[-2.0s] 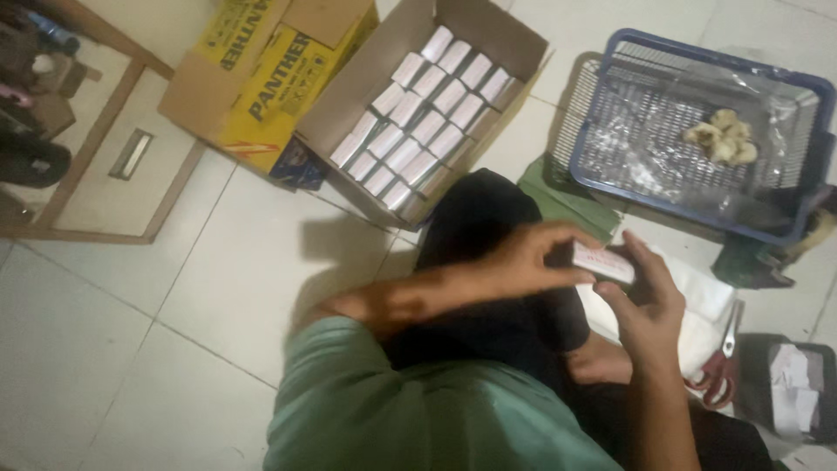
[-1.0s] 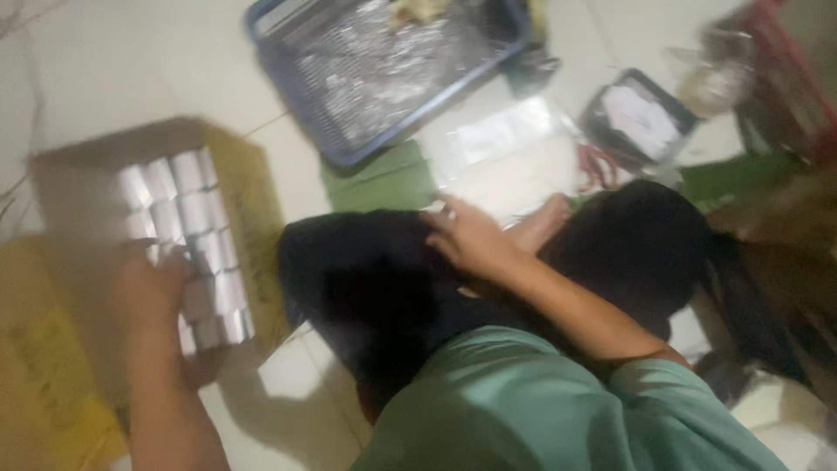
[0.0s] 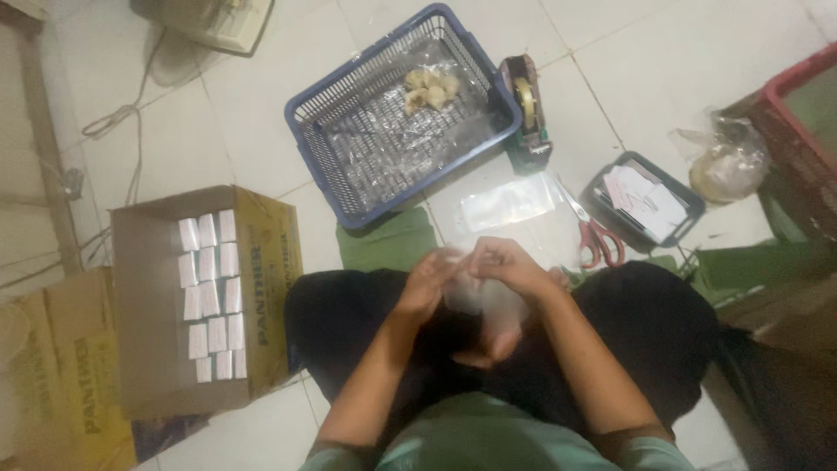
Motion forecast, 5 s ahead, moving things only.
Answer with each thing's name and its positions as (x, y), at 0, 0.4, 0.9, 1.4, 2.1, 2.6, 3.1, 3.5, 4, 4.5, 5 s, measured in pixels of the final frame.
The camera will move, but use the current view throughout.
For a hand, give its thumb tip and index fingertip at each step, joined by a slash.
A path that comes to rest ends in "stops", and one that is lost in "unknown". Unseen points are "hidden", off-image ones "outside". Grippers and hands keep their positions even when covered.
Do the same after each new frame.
translucent plastic wrapping sheet: (473, 285) (351, 194) (405, 100) (411, 116) (407, 124) (460, 242) (437, 276) (410, 317) (419, 276) (453, 272) (476, 267)
pale yellow food lump: hidden hidden (421, 92) (422, 111) (416, 125) (431, 183) (453, 272) (410, 290) (405, 275) (448, 273) (480, 269)
left hand: (455, 266)/(457, 254) (343, 194)/(351, 185) (416, 113)/(430, 93) (403, 129)/(422, 116) (415, 116)/(420, 113) (464, 234)/(463, 232) (433, 271)/(446, 239) (405, 282)/(421, 244) (430, 280)/(399, 242) (455, 270)/(450, 247) (427, 263)/(428, 263)
right hand: (473, 274)/(476, 273) (474, 256)/(461, 251) (465, 276)/(455, 265) (462, 292)/(454, 275) (462, 273)/(459, 263) (474, 243)/(473, 217) (459, 281)/(461, 256) (422, 307)/(420, 300) (455, 280)/(466, 256) (459, 289)/(479, 246) (502, 258)/(488, 250)

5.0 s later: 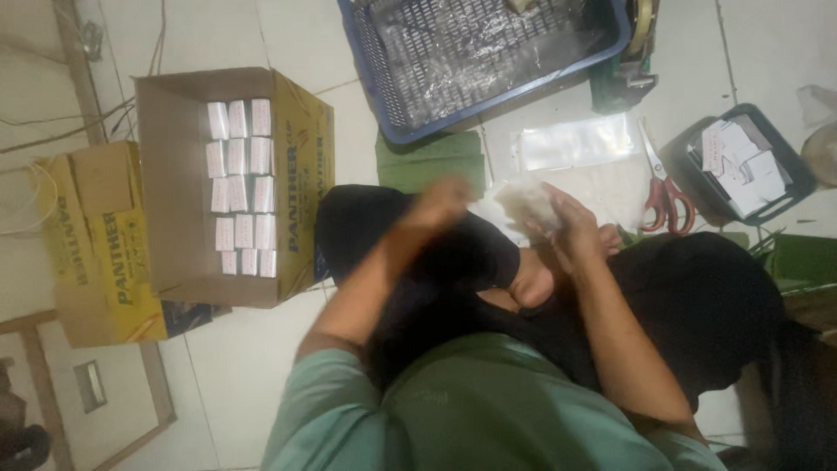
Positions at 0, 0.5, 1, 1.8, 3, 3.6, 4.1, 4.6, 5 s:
translucent plastic wrapping sheet: (526, 205) (527, 199) (485, 219) hidden hidden hidden hidden hidden hidden
pale yellow food lump: (528, 208) (529, 201) (489, 217) hidden hidden hidden hidden hidden hidden
green banana leaf wrapper: (429, 160) (434, 166) (445, 229) (498, 211) (526, 207) (571, 186) (574, 179) (549, 183) (496, 204)
clear glossy plastic wrapper: hidden hidden hidden hidden (575, 144) (568, 142) (569, 143) (454, 170) (498, 202)
left hand: (469, 192)/(469, 192) (398, 163)/(388, 159) (443, 223)/(473, 202) (493, 208)/(482, 174) (514, 198)/(506, 182) (531, 135)/(517, 132) (520, 131)/(519, 134) (436, 165)/(436, 166) (487, 199)/(477, 179)
right hand: (557, 200)/(540, 188) (548, 198)/(538, 188) (501, 219)/(498, 196) (500, 221)/(501, 198) (526, 208)/(539, 198) (565, 186)/(577, 174) (570, 181)/(581, 167) (551, 177)/(562, 154) (516, 201)/(532, 181)

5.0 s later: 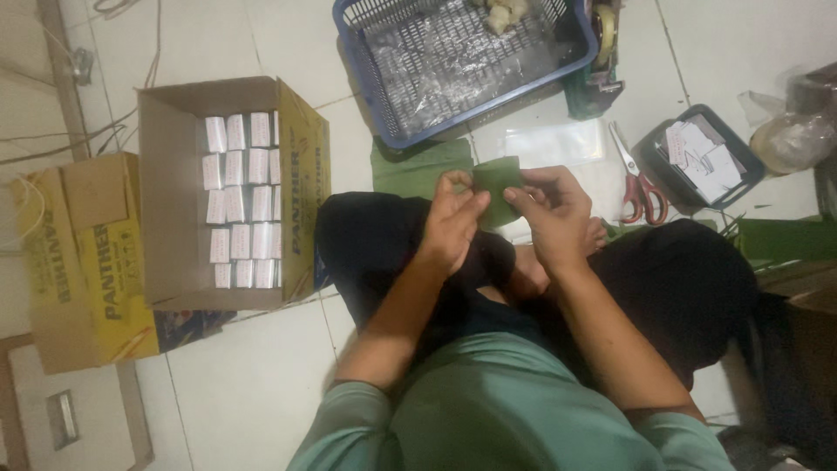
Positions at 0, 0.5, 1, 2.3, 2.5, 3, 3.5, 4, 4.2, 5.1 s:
green banana leaf wrapper: (497, 190) (489, 199) (487, 234) (494, 198) (477, 207) (474, 208) (478, 201) (512, 217) (523, 205) (547, 159)
clear glossy plastic wrapper: (494, 195) (492, 206) (490, 231) (500, 208) (479, 212) (476, 217) (478, 201) (513, 216) (525, 204) (549, 157)
white paper label with pink print: hidden hidden (691, 144) (527, 253) (519, 231) (479, 218) (482, 191) hidden hidden hidden
left hand: (484, 193)/(473, 176) (501, 208)/(490, 178) (488, 225)/(488, 208) (507, 198)/(497, 166) (489, 210)/(479, 172) (487, 214)/(469, 176) (484, 203)/(481, 177) (504, 203)/(505, 201) (510, 189)/(511, 189) (528, 183)/(533, 175)
right hand: (511, 194)/(524, 175) (509, 207)/(514, 193) (662, 149)/(663, 142) (539, 247)/(540, 239) (528, 218)/(528, 208) (495, 204)/(493, 196) (498, 225)/(498, 192) (594, 147)/(589, 143) (627, 80)/(620, 83) (602, 114)/(600, 114)

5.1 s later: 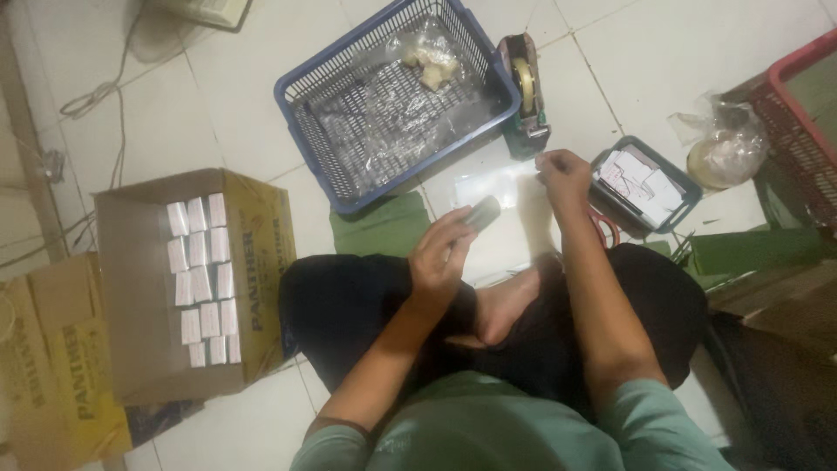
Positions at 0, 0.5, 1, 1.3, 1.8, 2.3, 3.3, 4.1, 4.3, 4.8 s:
green banana leaf wrapper: (480, 215) (473, 253) (437, 289) (392, 286) (271, 298) (272, 325) hidden hidden hidden hidden
clear glossy plastic wrapper: (480, 215) (473, 253) (437, 289) (392, 286) (271, 298) (272, 325) hidden hidden hidden hidden
white paper label with pink print: hidden hidden hidden (391, 283) (270, 295) (270, 324) hidden hidden hidden hidden
strip of clear tape: (526, 166) (483, 246) hidden hidden hidden hidden hidden hidden hidden hidden
translucent plastic wrapping sheet: hidden hidden hidden hidden hidden hidden (492, 250) (502, 238) (494, 245) (350, 38)
left hand: (466, 239)/(469, 232) (462, 257)/(456, 247) (435, 306)/(424, 276) (389, 307)/(374, 283) (284, 315)/(270, 312) (290, 334)/(286, 338) (353, 258)/(341, 242) (501, 236)/(488, 237) (501, 239)/(490, 236) (343, 62)/(346, 20)
right hand: (539, 155)/(538, 155) (482, 260)/(482, 236) (466, 279)/(452, 266) (408, 292)/(391, 269) (405, 280)/(393, 252) (412, 267)/(402, 238) (570, 204)/(575, 200) (519, 206)/(519, 204) (501, 224)/(501, 224) (499, 226)/(499, 225)

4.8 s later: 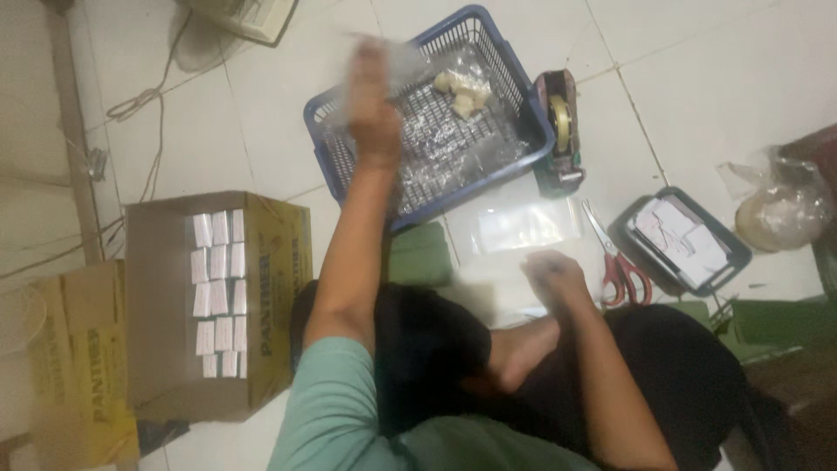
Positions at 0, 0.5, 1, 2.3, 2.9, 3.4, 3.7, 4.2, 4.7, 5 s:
translucent plastic wrapping sheet: (382, 65) (461, 108) (443, 138) (462, 264) (427, 312) (434, 286) (446, 289) (481, 276) (495, 273) (482, 280)
pale yellow food lump: (464, 105) (465, 102) hidden (462, 291) (440, 303) (423, 313) (443, 310) (467, 287) (497, 282) (490, 286)
left hand: (372, 91)/(377, 49) (476, 99)/(478, 100) (462, 137)/(464, 131) (446, 305)/(426, 242) (393, 374)/(372, 266) (445, 311)/(418, 264) (457, 318)/(461, 275) (480, 282)/(472, 257) (405, 262)/(406, 262) (364, 245)/(365, 245)
right hand: (526, 264)/(526, 262) (530, 269)/(527, 267) (532, 260)/(524, 259) (472, 309)/(487, 267) (453, 356)/(434, 335) (444, 345)/(460, 310) (446, 339)/(460, 306) (482, 298)/(515, 261) (502, 282)/(500, 267) (493, 291)/(492, 272)

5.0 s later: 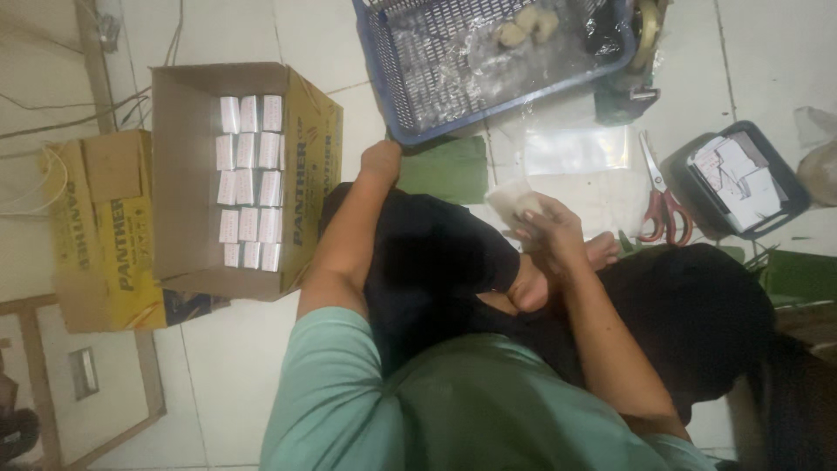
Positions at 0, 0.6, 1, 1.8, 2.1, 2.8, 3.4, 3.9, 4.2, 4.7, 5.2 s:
translucent plastic wrapping sheet: (514, 204) (489, 220) (487, 225) hidden hidden hidden hidden hidden hidden hidden hidden
pale yellow food lump: (524, 208) (497, 221) (487, 225) (500, 203) hidden hidden hidden hidden hidden hidden hidden
green banana leaf wrapper: (441, 170) (433, 244) (486, 257) (514, 242) (517, 234) (556, 200) (560, 200) (530, 192) (501, 194) (468, 245) (493, 238)
clear glossy plastic wrapper: hidden hidden hidden hidden (574, 158) (580, 148) (574, 147) (507, 164) (428, 177) (496, 208) (494, 225)
left hand: (396, 155)/(396, 156) (433, 188)/(450, 192) (455, 205)/(497, 182) (494, 218)/(502, 170) (509, 211)/(496, 165) (548, 143)/(528, 122) (517, 117)/(519, 102) (481, 155)/(481, 149) (394, 169)/(390, 168) (492, 210)/(492, 167) (506, 219)/(496, 192)
right hand: (528, 213)/(528, 195) (509, 226)/(507, 202) (496, 224)/(504, 207) (501, 235)/(524, 203) (522, 223)/(538, 203) (538, 196)/(545, 184) (538, 195)/(544, 181) (515, 178)/(517, 162) (510, 172)/(522, 151) (513, 211)/(525, 194) (512, 225)/(514, 216)

